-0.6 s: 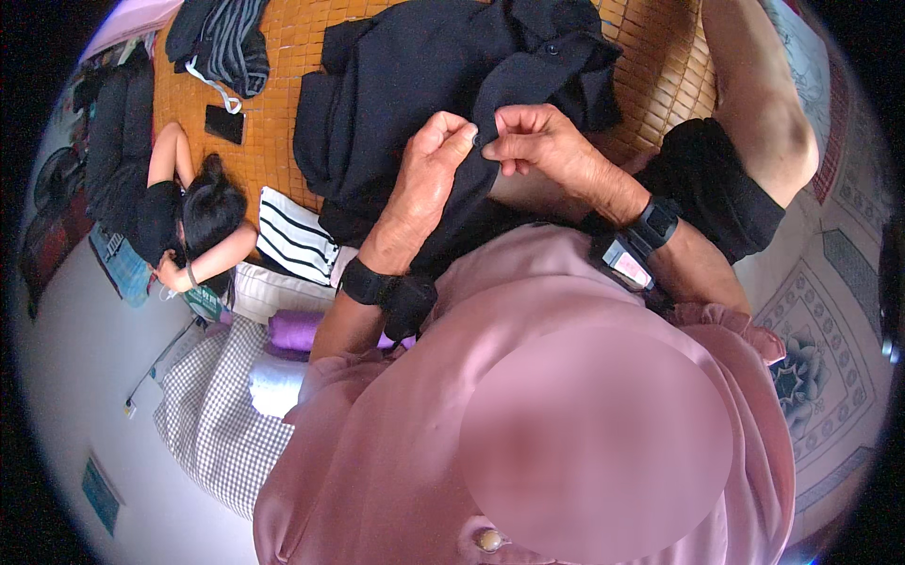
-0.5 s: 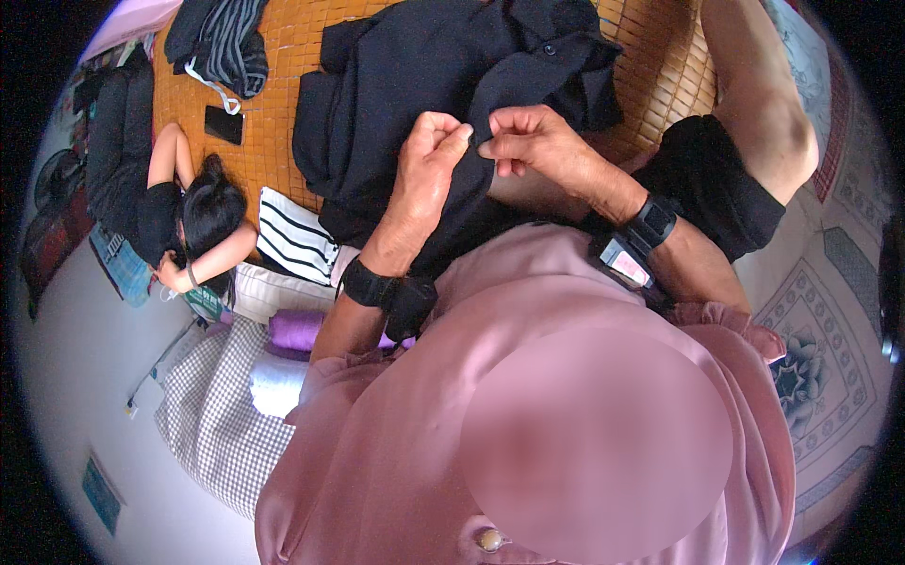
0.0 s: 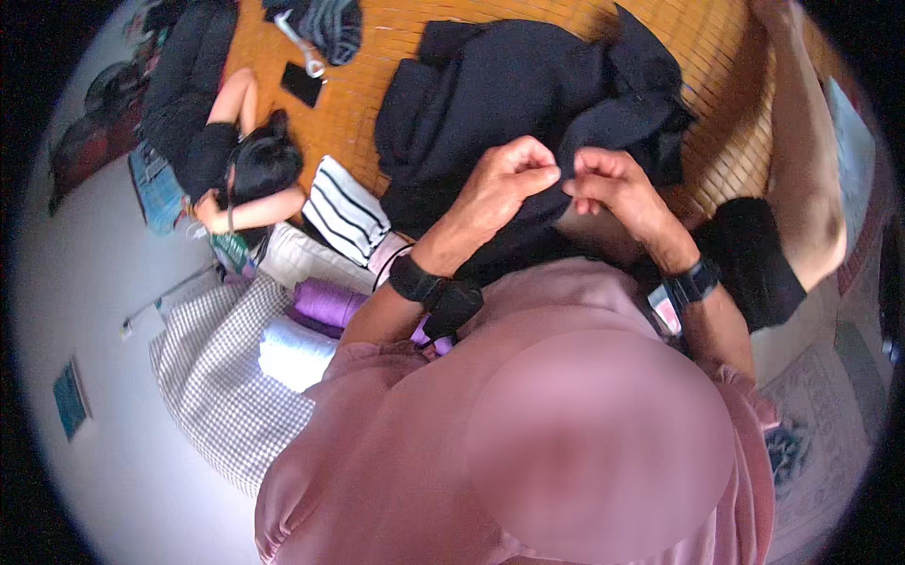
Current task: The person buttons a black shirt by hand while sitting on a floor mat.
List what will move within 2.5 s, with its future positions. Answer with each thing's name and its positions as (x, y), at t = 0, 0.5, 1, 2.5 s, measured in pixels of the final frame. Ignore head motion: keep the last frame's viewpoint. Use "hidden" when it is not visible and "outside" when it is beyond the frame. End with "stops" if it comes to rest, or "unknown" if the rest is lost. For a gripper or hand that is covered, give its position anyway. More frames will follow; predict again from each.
black button-up shirt: (520, 116) (498, 122) (501, 117) (521, 120)

